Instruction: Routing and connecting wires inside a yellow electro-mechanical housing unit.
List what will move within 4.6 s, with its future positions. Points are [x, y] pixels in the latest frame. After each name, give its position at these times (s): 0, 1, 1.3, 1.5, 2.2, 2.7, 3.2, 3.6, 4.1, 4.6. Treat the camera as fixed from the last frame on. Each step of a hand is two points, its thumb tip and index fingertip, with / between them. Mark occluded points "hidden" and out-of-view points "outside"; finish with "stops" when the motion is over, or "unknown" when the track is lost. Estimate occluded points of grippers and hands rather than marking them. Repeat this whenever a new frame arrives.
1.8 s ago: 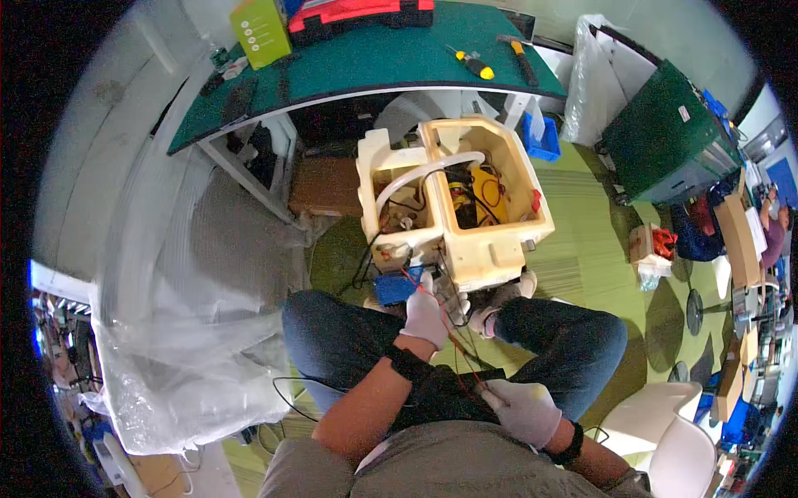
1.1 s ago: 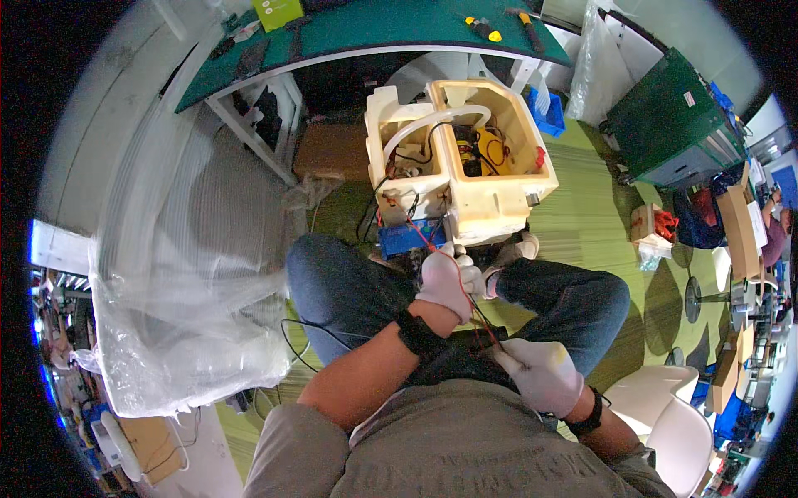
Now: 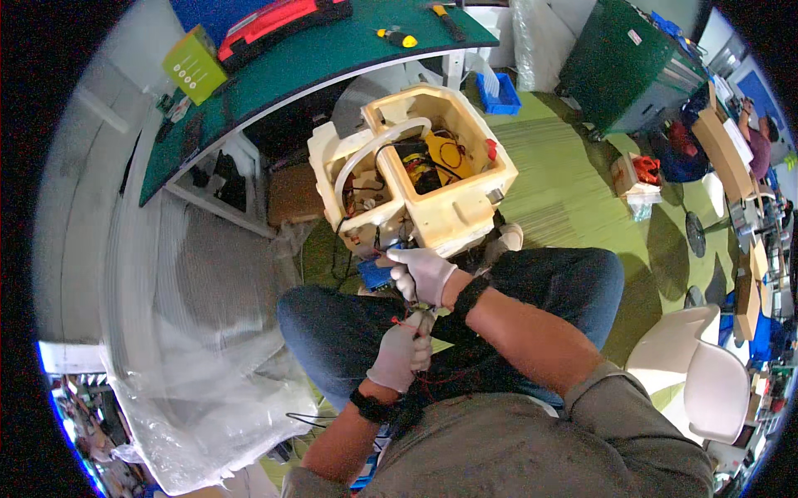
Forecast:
red and black wire pair: [401, 319] [410, 280] [420, 265] [422, 264] [431, 264] [412, 314] [435, 308] [448, 306] [452, 297] [413, 262]
left hand: [421, 313]/[422, 330] [376, 250]/[386, 252] [422, 284]/[427, 282] [433, 309]/[426, 297] [390, 257]/[389, 255] [397, 258]/[409, 255] [403, 255]/[419, 260] [411, 266]/[420, 254] [407, 258]/[418, 260] [418, 266]/[427, 262]
right hand: [389, 251]/[383, 263] [421, 290]/[431, 297] [445, 273]/[447, 282] [457, 272]/[459, 279] [464, 279]/[467, 281] [427, 352]/[436, 352] [459, 330]/[464, 330] [485, 324]/[487, 323] [490, 317]/[492, 310] [411, 265]/[408, 265]

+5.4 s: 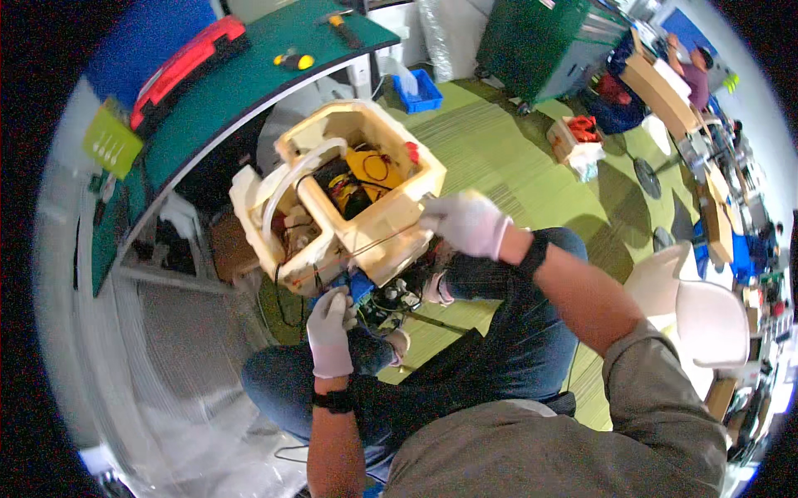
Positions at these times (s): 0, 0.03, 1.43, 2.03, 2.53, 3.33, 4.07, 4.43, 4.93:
red and black wire pair: [380, 237] [386, 228] [403, 313] [376, 232] [391, 284] [366, 277] [396, 226] [409, 237] [428, 265]
left hand: [341, 294]/[349, 289] [341, 294]/[349, 289] [350, 259]/[351, 247] [332, 255]/[327, 251] [349, 260]/[345, 253] [323, 246]/[324, 243] [312, 243]/[314, 243] [329, 254]/[323, 241] [398, 311]/[372, 264]
right hand: [424, 225]/[428, 223] [430, 212]/[433, 210] [471, 358]/[468, 354] [412, 300]/[407, 315] [437, 314]/[442, 338] [428, 335]/[437, 330] [424, 264]/[439, 302] [477, 244]/[481, 291] [483, 248]/[477, 292]

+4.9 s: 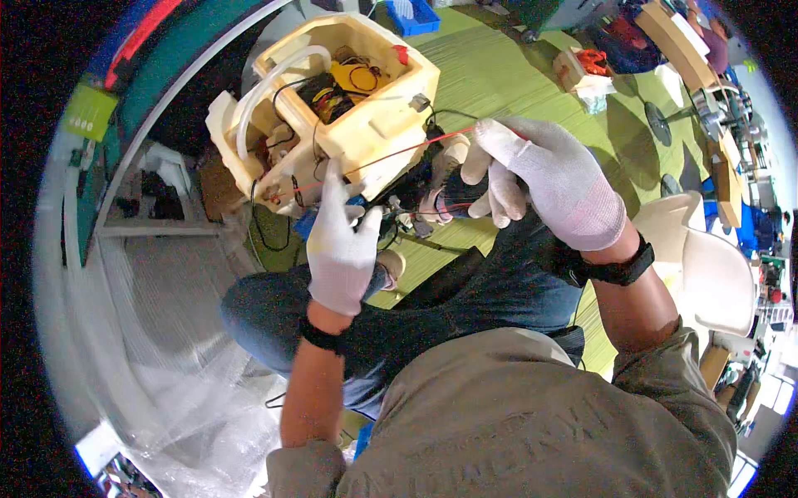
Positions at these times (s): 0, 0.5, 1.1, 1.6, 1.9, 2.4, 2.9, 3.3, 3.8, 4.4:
red and black wire pair: [411, 147] [405, 145] [399, 143] [419, 151] [489, 138] [517, 152] [488, 166] [356, 203] [343, 184] [346, 112]
left hand: [384, 220]/[353, 167] [420, 241]/[420, 208] [392, 203]/[382, 209] [422, 240]/[421, 231] [400, 227]/[396, 222] [406, 162]/[399, 127] [470, 170]/[450, 183] [515, 232]/[483, 228] [510, 272]/[494, 269] [302, 170]/[293, 145]
right hand: [481, 122]/[475, 184] [491, 119]/[476, 173] [488, 139]/[481, 174] [514, 129]/[509, 172] [649, 115]/[639, 125] [721, 151]/[719, 161] [592, 82]/[595, 76] [379, 174]/[402, 182] [369, 190]/[374, 205] [386, 82]/[394, 85]

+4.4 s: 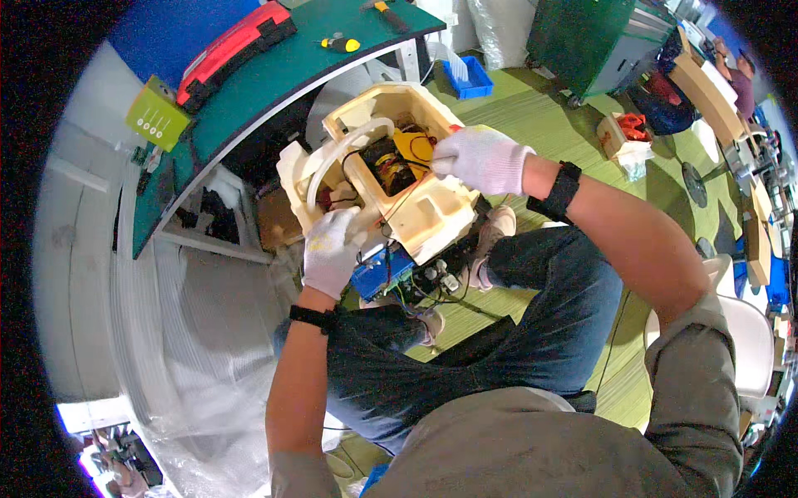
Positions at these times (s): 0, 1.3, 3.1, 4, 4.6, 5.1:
red and black wire pair: [405, 190] [430, 195] [445, 189] [457, 183] [440, 184] [434, 189]
left hand: [362, 234]/[356, 210] [375, 230]/[357, 211] [408, 206]/[400, 187] [438, 187]/[421, 183] [423, 215]/[413, 180] [419, 243]/[411, 209]
right hand: [440, 169]/[447, 171] [480, 178]/[482, 176] [471, 179]/[474, 182] [467, 179]/[472, 186] [472, 192]/[473, 198] [471, 210]/[472, 210]

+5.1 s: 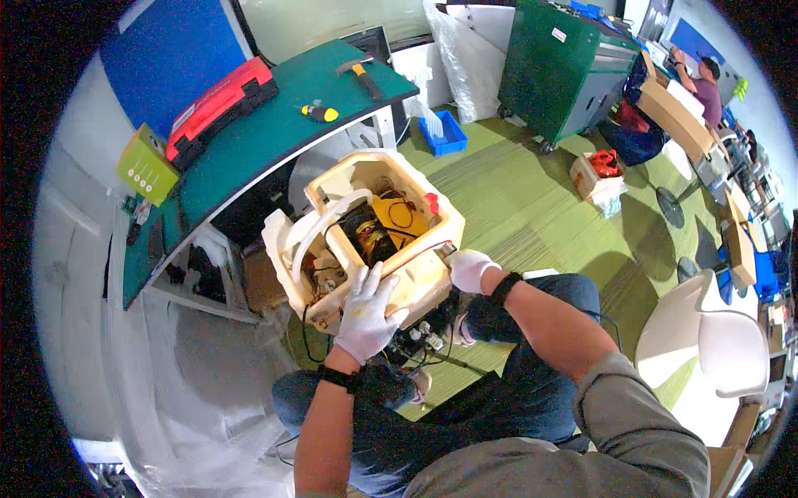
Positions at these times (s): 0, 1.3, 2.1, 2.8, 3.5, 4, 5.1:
red and black wire pair: [414, 255] [425, 250] [430, 249] [432, 247] [441, 246] [441, 247] [406, 263]
left hand: [403, 311]/[393, 278] [405, 276]/[396, 245] [426, 255]/[415, 235] [424, 254]/[414, 234] [435, 247]/[418, 235] [434, 249]/[418, 234] [369, 296]/[359, 282]
right hand: [452, 272]/[452, 271] [449, 243]/[458, 248] [431, 255]/[439, 264] [437, 248]/[437, 258] [453, 245]/[450, 246] [452, 248]/[454, 247] [449, 270]/[446, 268]

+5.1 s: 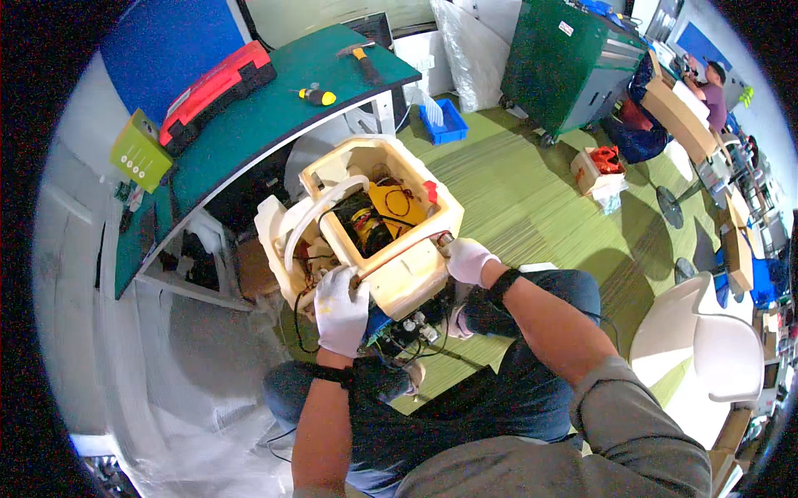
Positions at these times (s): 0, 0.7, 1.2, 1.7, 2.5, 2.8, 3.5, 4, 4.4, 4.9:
red and black wire pair: [401, 253] [403, 252] [405, 251] [413, 239] [432, 238] [429, 237] [430, 239] [433, 235] [432, 234] [390, 253]
left hand: [362, 286]/[352, 272] [358, 289]/[352, 276] [356, 288]/[350, 276] [407, 259]/[399, 235] [431, 240]/[415, 222] [431, 238]/[411, 220] [423, 238]/[411, 225] [424, 237]/[413, 224] [422, 238]/[409, 227] [415, 320]/[409, 299]
right hand: [446, 261]/[442, 259] [448, 232]/[454, 230] [445, 233]/[452, 234] [444, 239]/[449, 239] [442, 241]/[443, 248] [441, 244]/[441, 253] [439, 269]/[440, 267] [443, 231]/[446, 234] [447, 234]/[456, 245] [456, 237]/[460, 251]

